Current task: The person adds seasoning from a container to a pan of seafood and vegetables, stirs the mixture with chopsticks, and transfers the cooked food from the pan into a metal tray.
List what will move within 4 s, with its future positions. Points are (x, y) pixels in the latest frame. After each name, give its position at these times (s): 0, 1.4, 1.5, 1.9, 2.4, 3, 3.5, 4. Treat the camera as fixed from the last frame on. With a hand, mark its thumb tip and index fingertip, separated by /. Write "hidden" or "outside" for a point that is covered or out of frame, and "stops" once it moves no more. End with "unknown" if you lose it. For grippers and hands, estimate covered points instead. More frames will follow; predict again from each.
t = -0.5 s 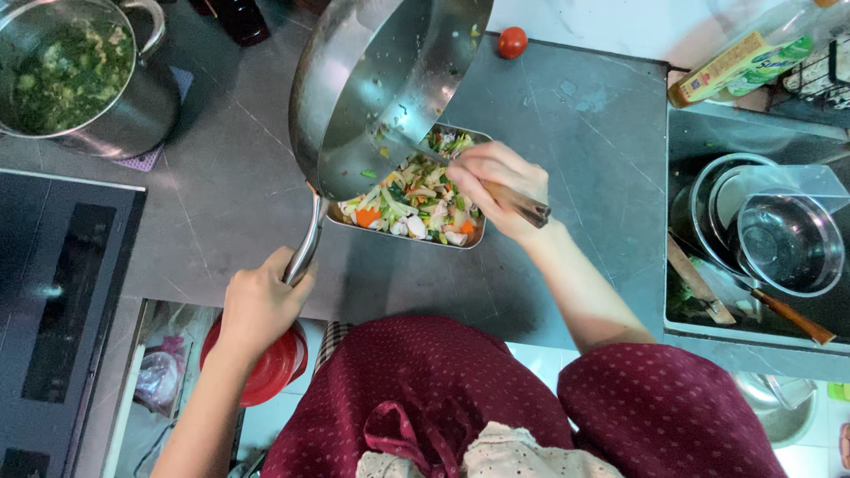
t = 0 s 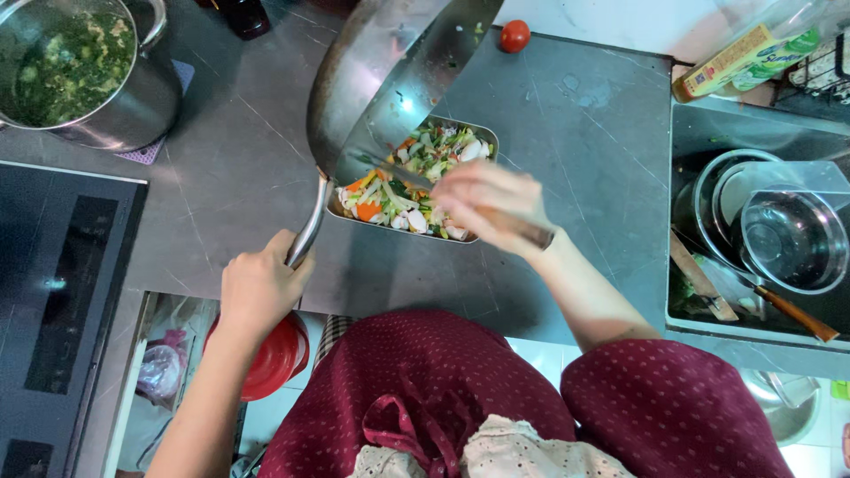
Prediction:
stainless steel frying pan: (392, 73) (186, 209) (173, 240) (118, 288) (249, 221) (516, 184) (652, 143) (623, 155)
pair of long chopsticks: (449, 195) (555, 216) (546, 226) (456, 136) (522, 193) (760, 349) (805, 356) (730, 235)
rectangular metal tray of seafood and vegetables: (414, 182) (414, 182) (413, 165) (349, 130) (323, 103) hidden hidden hidden
left hand: (310, 251)/(295, 252) (261, 423)/(255, 422) (260, 438)/(254, 435) (256, 453)/(251, 459) (299, 400)/(296, 402) (442, 314)/(437, 313) (603, 199)/(594, 201) (598, 174)/(591, 177)
right hand: (437, 196)/(436, 192) (518, 188)/(515, 181) (496, 185)/(503, 202) (433, 138)/(439, 145) (499, 175)/(495, 152) (800, 356)/(767, 342) (837, 377)/(812, 357) (745, 241)/(726, 233)

